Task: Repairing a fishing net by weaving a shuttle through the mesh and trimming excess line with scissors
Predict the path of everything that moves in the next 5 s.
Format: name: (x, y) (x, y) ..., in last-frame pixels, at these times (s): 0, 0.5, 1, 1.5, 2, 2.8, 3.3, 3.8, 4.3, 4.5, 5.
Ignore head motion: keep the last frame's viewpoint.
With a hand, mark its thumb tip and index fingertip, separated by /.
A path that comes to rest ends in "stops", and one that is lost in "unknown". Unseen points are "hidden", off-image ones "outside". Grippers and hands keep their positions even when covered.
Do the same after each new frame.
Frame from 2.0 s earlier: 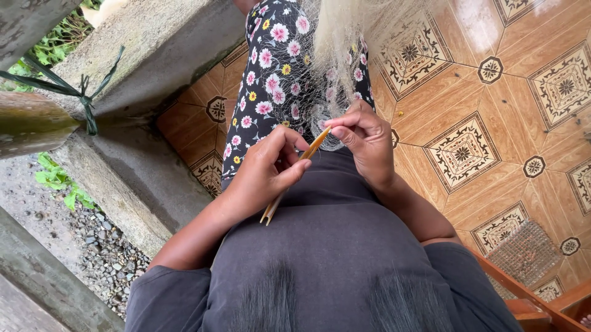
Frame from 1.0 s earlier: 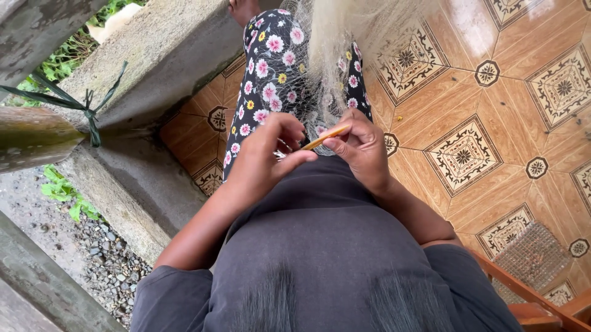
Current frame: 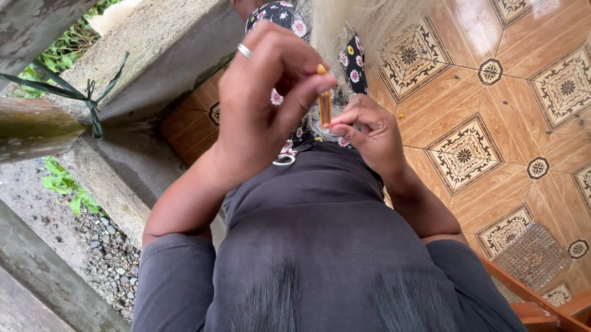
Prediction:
yellow-orange netting shuttle: (324, 97) (295, 96) (246, 104) (208, 98) (262, 118) (242, 130) (244, 145) (232, 132) (223, 116) (210, 113) (197, 110)
white nylon fishing net: (332, 57) (329, 62) (330, 65) (326, 64) (325, 68) (322, 62) (321, 62) (322, 63) stops
left hand: (333, 74)/(312, 74) (276, 96)/(261, 79) (210, 101)/(191, 99) (192, 127)/(181, 133) (258, 120)/(269, 106) (271, 129)/(271, 135) (282, 144)/(276, 154) (267, 125)/(266, 143) (256, 101)/(259, 118) (243, 94)/(248, 115) (224, 84)/(226, 101)
right hand: (331, 130)/(331, 125) (338, 122)/(337, 123) (329, 119)/(329, 125) (328, 117)/(325, 123) (335, 113)/(328, 120) (327, 113)/(324, 121) stops

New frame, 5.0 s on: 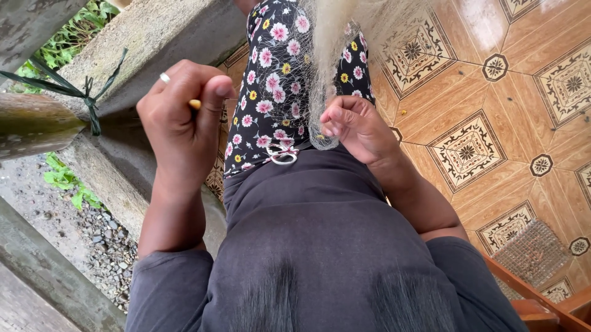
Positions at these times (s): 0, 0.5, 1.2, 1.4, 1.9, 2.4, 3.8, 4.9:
yellow-orange netting shuttle: (195, 104) (190, 90) (301, 127) (305, 128) (314, 131) (308, 135) (270, 187) (259, 179)
left hand: (223, 77)/(225, 95) (222, 106)/(194, 41) (303, 131)/(288, 132) (309, 130)/(292, 133) (317, 132)/(303, 135) (314, 134)/(323, 123) (312, 181)/(317, 189) (309, 175)/(303, 178)
right hand: (332, 111)/(325, 119) (333, 109)/(327, 117) (325, 107)/(319, 111) (321, 107)/(317, 111) (320, 108)/(318, 112) (320, 110)/(317, 111) (321, 119)/(316, 115) (318, 127)/(312, 123)

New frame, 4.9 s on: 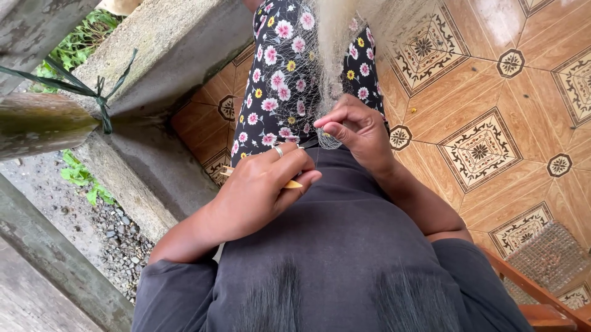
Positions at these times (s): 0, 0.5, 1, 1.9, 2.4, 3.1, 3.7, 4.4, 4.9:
yellow-orange netting shuttle: (263, 178) (282, 174) (287, 167) (276, 126) (267, 105) (272, 111) (285, 140) (279, 150) (278, 161)
white nylon fishing net: (331, 57) (330, 58) (331, 58) (326, 57) (323, 57) (324, 58) (335, 45) (336, 45) (339, 51)
left hand: (313, 174)/(307, 177) (316, 164)/(312, 167) (321, 154)/(318, 158) (309, 115)/(306, 131) (291, 93)/(299, 114) (297, 101)/(307, 121) (311, 130)/(310, 138) (313, 140)/(309, 140) (304, 154)/(296, 137)
right hand: (322, 126)/(316, 122) (314, 144)/(313, 123) (313, 137)/(316, 126) (309, 141)/(315, 134) (313, 142)/(314, 135) (322, 136)/(318, 135) (324, 121)/(322, 120) (332, 114)/(329, 106) (366, 119)/(367, 105)

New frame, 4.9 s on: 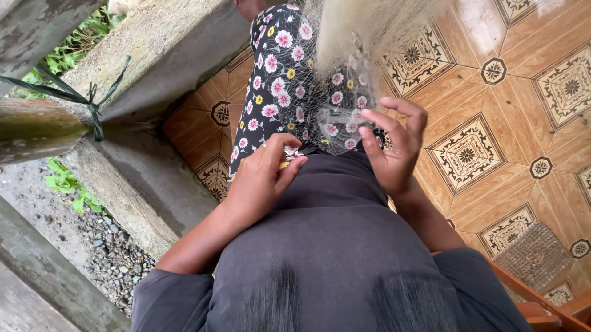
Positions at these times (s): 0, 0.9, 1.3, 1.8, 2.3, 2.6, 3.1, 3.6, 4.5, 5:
yellow-orange netting shuttle: (277, 167) (287, 171) (293, 166) (284, 168) (283, 168) (283, 170) (275, 136) (303, 138) stops
small silver scissors: (297, 151) (297, 151) (297, 151) (297, 151) (297, 151) (297, 151) (297, 151) (297, 151) (278, 163) (279, 161)
left hand: (303, 160)/(296, 144) (327, 183)/(328, 177) (316, 163)/(315, 152) (322, 168)/(309, 173) (321, 171)/(304, 177) (323, 174)/(309, 178) (263, 119)/(283, 118) (292, 162)/(290, 154) (264, 177)/(276, 153) (266, 177)/(273, 158)
right hand: (364, 126)/(365, 113) (330, 142)/(315, 138) (336, 136)/(328, 140) (335, 138)/(330, 144) (336, 141)/(331, 147) (337, 140)/(333, 145) (366, 94)/(361, 97) (356, 108)/(346, 109) (376, 119)/(370, 124) (388, 94)/(383, 97)

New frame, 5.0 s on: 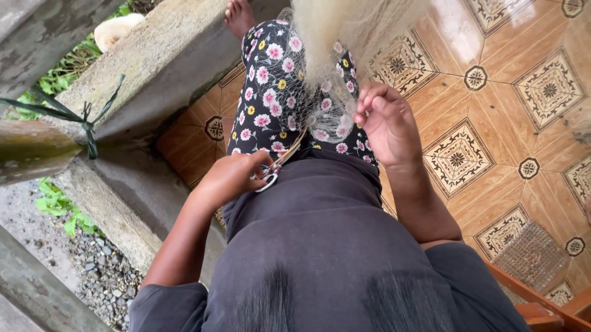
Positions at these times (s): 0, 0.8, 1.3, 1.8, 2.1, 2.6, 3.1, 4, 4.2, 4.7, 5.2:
yellow-orange netting shuttle: (293, 148) (293, 148) (293, 148) (293, 148) (293, 148) (293, 148) (293, 148) (293, 148) (293, 148) (293, 148) (304, 154)
small silver scissors: (274, 169) (312, 179) (320, 159) (322, 155) (322, 153) (323, 153) (322, 154) (319, 158) (278, 166) (268, 169) (274, 164)
left hand: (262, 186)/(268, 167) (302, 198)/(314, 173) (315, 174)/(310, 156) (315, 169)/(312, 155) (315, 168)/(312, 157) (313, 168)/(312, 157) (313, 169)/(312, 159) (309, 172)/(310, 157) (265, 184)/(265, 157) (250, 155)/(258, 156) (285, 144)/(288, 151)
right hand: (374, 101)/(370, 104) (368, 135)/(363, 139) (362, 139)/(359, 140) (362, 138)/(359, 139) (362, 137)/(358, 138) (363, 137)/(358, 139) (362, 137)/(357, 140) (362, 132)/(358, 133) (367, 116)/(366, 116) (371, 109)/(374, 110) (373, 110)/(369, 111)

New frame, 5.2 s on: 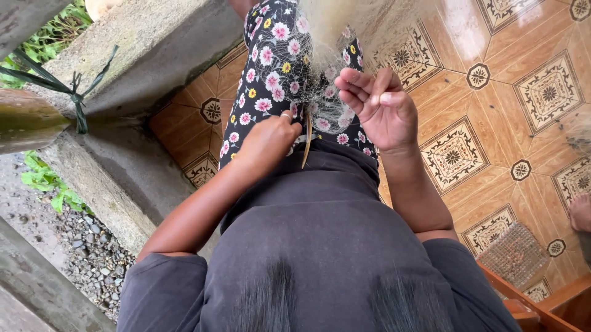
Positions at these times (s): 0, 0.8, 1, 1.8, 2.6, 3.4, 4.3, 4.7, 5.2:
yellow-orange netting shuttle: (307, 140) (304, 158) (298, 163) (271, 116) (319, 133) (285, 88) (260, 108) (267, 101) (277, 95)
small silver scissors: (274, 149) (288, 140) stops
left hand: (286, 129)/(289, 136) (271, 162)/(277, 157) (250, 168)/(256, 159) (252, 130)/(253, 99) (280, 138)/(282, 134) (290, 102)/(285, 87) (265, 93)/(268, 100) (279, 103)/(280, 110) (291, 96)/(292, 101)
right hand: (381, 98)/(377, 99) (368, 101)/(363, 105) (359, 100)/(354, 105) (378, 92)/(374, 97) (355, 107)/(352, 110) (338, 128)/(333, 132) (332, 143)/(333, 149) (314, 110)/(314, 91) (362, 93)/(361, 94)

